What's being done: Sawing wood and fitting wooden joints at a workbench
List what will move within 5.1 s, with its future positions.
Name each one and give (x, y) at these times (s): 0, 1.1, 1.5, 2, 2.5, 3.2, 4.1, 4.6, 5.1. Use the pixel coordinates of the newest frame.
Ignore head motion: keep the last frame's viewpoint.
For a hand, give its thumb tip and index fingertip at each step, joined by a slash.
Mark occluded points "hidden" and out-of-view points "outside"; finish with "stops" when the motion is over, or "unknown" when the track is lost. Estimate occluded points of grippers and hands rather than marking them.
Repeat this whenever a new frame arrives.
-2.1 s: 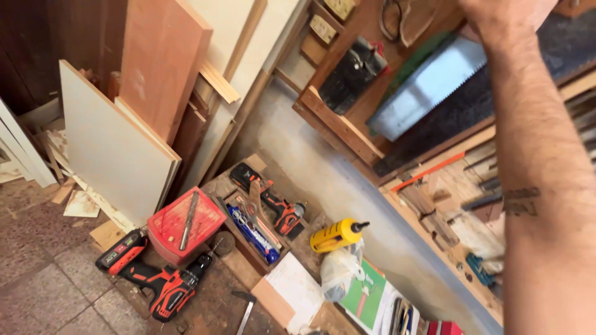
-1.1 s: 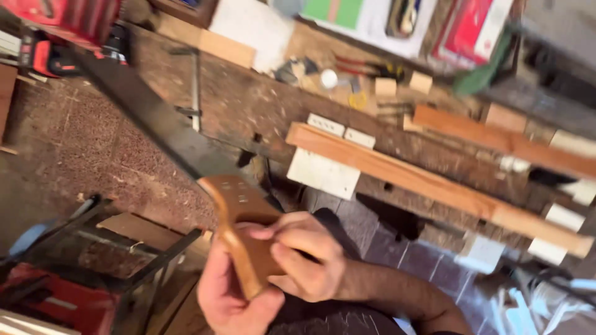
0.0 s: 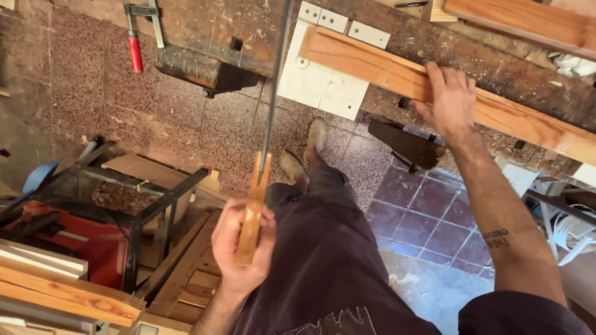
backsaw with wooden handle: (268, 126) (334, 80) (336, 83) (328, 83) (323, 78) (323, 83) (321, 82) (319, 87) (317, 94)
long pale pine plank: (452, 96) (448, 86) (448, 89) (443, 85) (439, 81) (435, 85) (432, 81) (427, 82) (423, 80)
left hand: (271, 220)/(263, 225) (313, 164)/(313, 163) (325, 157)/(313, 127) (316, 155)/(307, 125) (311, 153)/(302, 124) (312, 156)/(301, 126) (307, 155)/(298, 126) (308, 159)/(297, 131) (307, 163)/(297, 135)
right hand: (413, 103)/(430, 65) (345, 65)/(362, 35) (348, 68)/(361, 37) (342, 68)/(354, 34) (338, 63)/(348, 30) (340, 68)/(360, 30) (332, 67)/(347, 32) stops

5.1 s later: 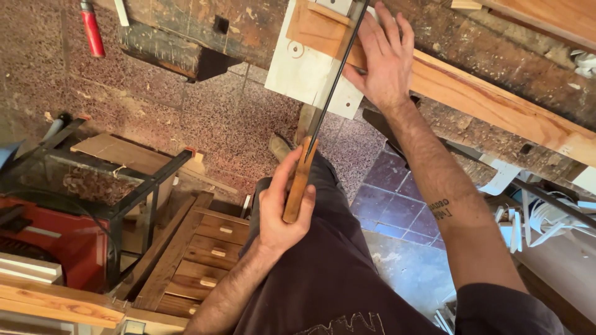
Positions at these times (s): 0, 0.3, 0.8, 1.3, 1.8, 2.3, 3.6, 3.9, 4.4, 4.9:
backsaw with wooden handle: (324, 104) (324, 104) (328, 99) (330, 104) (326, 104) (330, 103) (351, 68) (338, 102) (339, 93) (345, 90)
left hand: (310, 188)/(299, 153) (309, 188)/(299, 151) (312, 190)/(300, 154) (316, 191)/(302, 156) (314, 194)/(299, 156) (317, 191)/(302, 155) (344, 115)/(339, 76) (324, 174)/(315, 141) (328, 159)/(318, 131) (334, 150)/(326, 120)
right hand: (340, 61)/(359, 22) (340, 59)/(360, 22) (336, 61)/(361, 24) (341, 60)/(363, 26) (337, 61)/(361, 30) (339, 65)/(363, 29) (346, 72)/(369, 33) (346, 66)/(373, 28) (345, 65)/(370, 28) (348, 72)/(375, 29)

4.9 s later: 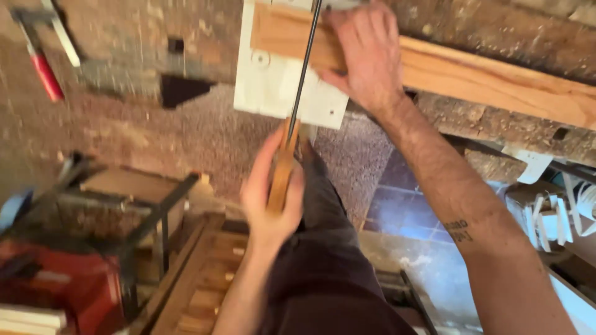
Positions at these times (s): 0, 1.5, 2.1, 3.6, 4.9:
backsaw with wooden handle: (300, 93) (69, 102) outside outside outside
long pale pine plank: (426, 68) (492, 100) (515, 96) (521, 97) (472, 98)
left hand: (294, 169)/(279, 134) (158, 211)/(108, 173) (136, 113)/(127, 80) unknown
right hand: (313, 70)/(331, 14) (317, 80)/(320, 23) (300, 97)/(299, 18) (354, 103)/(370, 50) (358, 106)/(382, 65)

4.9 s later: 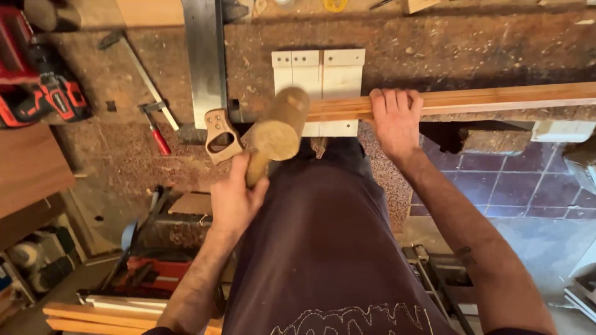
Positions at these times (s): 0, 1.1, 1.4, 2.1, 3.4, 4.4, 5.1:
long pale pine plank: (447, 102) (436, 94) (446, 93) (486, 91) (447, 96) (441, 92) (450, 87)
wooden mallet: (273, 140) (235, 148) (177, 113) hidden hidden hidden hidden
left hand: (264, 179)/(253, 156) (253, 187)/(241, 186) (198, 157)/(178, 151) outside (318, 99)/(314, 99) unknown
right hand: (367, 121)/(375, 93) (363, 121)/(369, 79) (366, 119)/(366, 81) (369, 117)/(374, 77) (365, 124)/(381, 88) (364, 122)/(379, 85) (318, 189)/(328, 165)

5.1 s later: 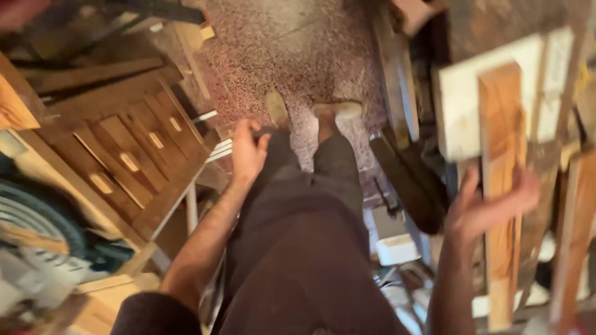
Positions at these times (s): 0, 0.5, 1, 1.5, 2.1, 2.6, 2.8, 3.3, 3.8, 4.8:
long pale pine plank: (501, 191) (501, 191) (501, 191) (501, 191) (501, 191) (501, 191) (501, 191) (493, 230) (490, 219) outside
thin wood offcut strip: hidden hidden (303, 57) (328, 116) (560, 318) hidden hidden hidden hidden hidden
left hand: (267, 135)/(258, 132) (262, 117)/(261, 115) (267, 102)/(267, 101) (268, 154)/(268, 151) (318, 159)/(314, 160) (391, 203)/(371, 209) (399, 195)/(390, 191) (508, 119)/(499, 107) (521, 107)/(528, 81) outside
right hand: (465, 166)/(510, 165) (302, 84)/(309, 88) (302, 61)/(305, 64) (324, 128)/(320, 118) (551, 314)/(547, 316) (584, 300)/(581, 299) (553, 295)/(547, 290) (504, 267)/(479, 254) (517, 252)/(494, 244) outside

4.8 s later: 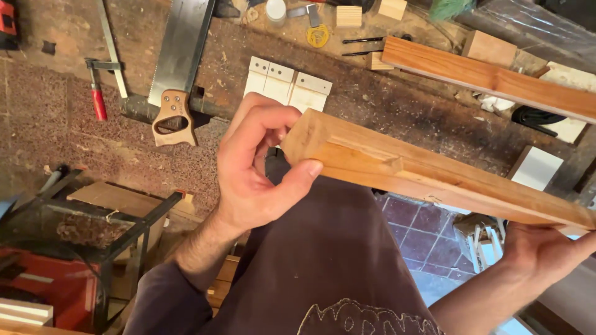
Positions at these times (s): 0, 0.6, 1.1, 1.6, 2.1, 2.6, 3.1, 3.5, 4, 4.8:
long pale pine plank: (447, 181) (435, 182) (439, 185) (402, 154) (399, 148) (407, 150) (416, 155) (410, 159) (355, 137) (338, 134)
small wooden block: (348, 16) (348, 16) (348, 16) (348, 16) (348, 16) (348, 16) (354, 23) (338, 34) (249, 99) (245, 93)
left hand: (316, 161)/(300, 127) (317, 189)/(295, 148) (322, 200)/(298, 153) (278, 131)/(263, 112) (243, 109)/(233, 98) (248, 93)/(237, 82) (350, 45)/(351, 15) (342, 46)/(334, 22) (246, 107)/(254, 83) (237, 97)/(251, 78)
right hand: outside/(575, 199) (587, 192)/(573, 183) (585, 190)/(556, 178) (502, 166)/(494, 175) (428, 141)/(418, 148) (429, 141)/(415, 156) (418, 161)/(407, 160) (410, 158)/(404, 161) (416, 155)/(406, 155) (414, 155)/(402, 145)

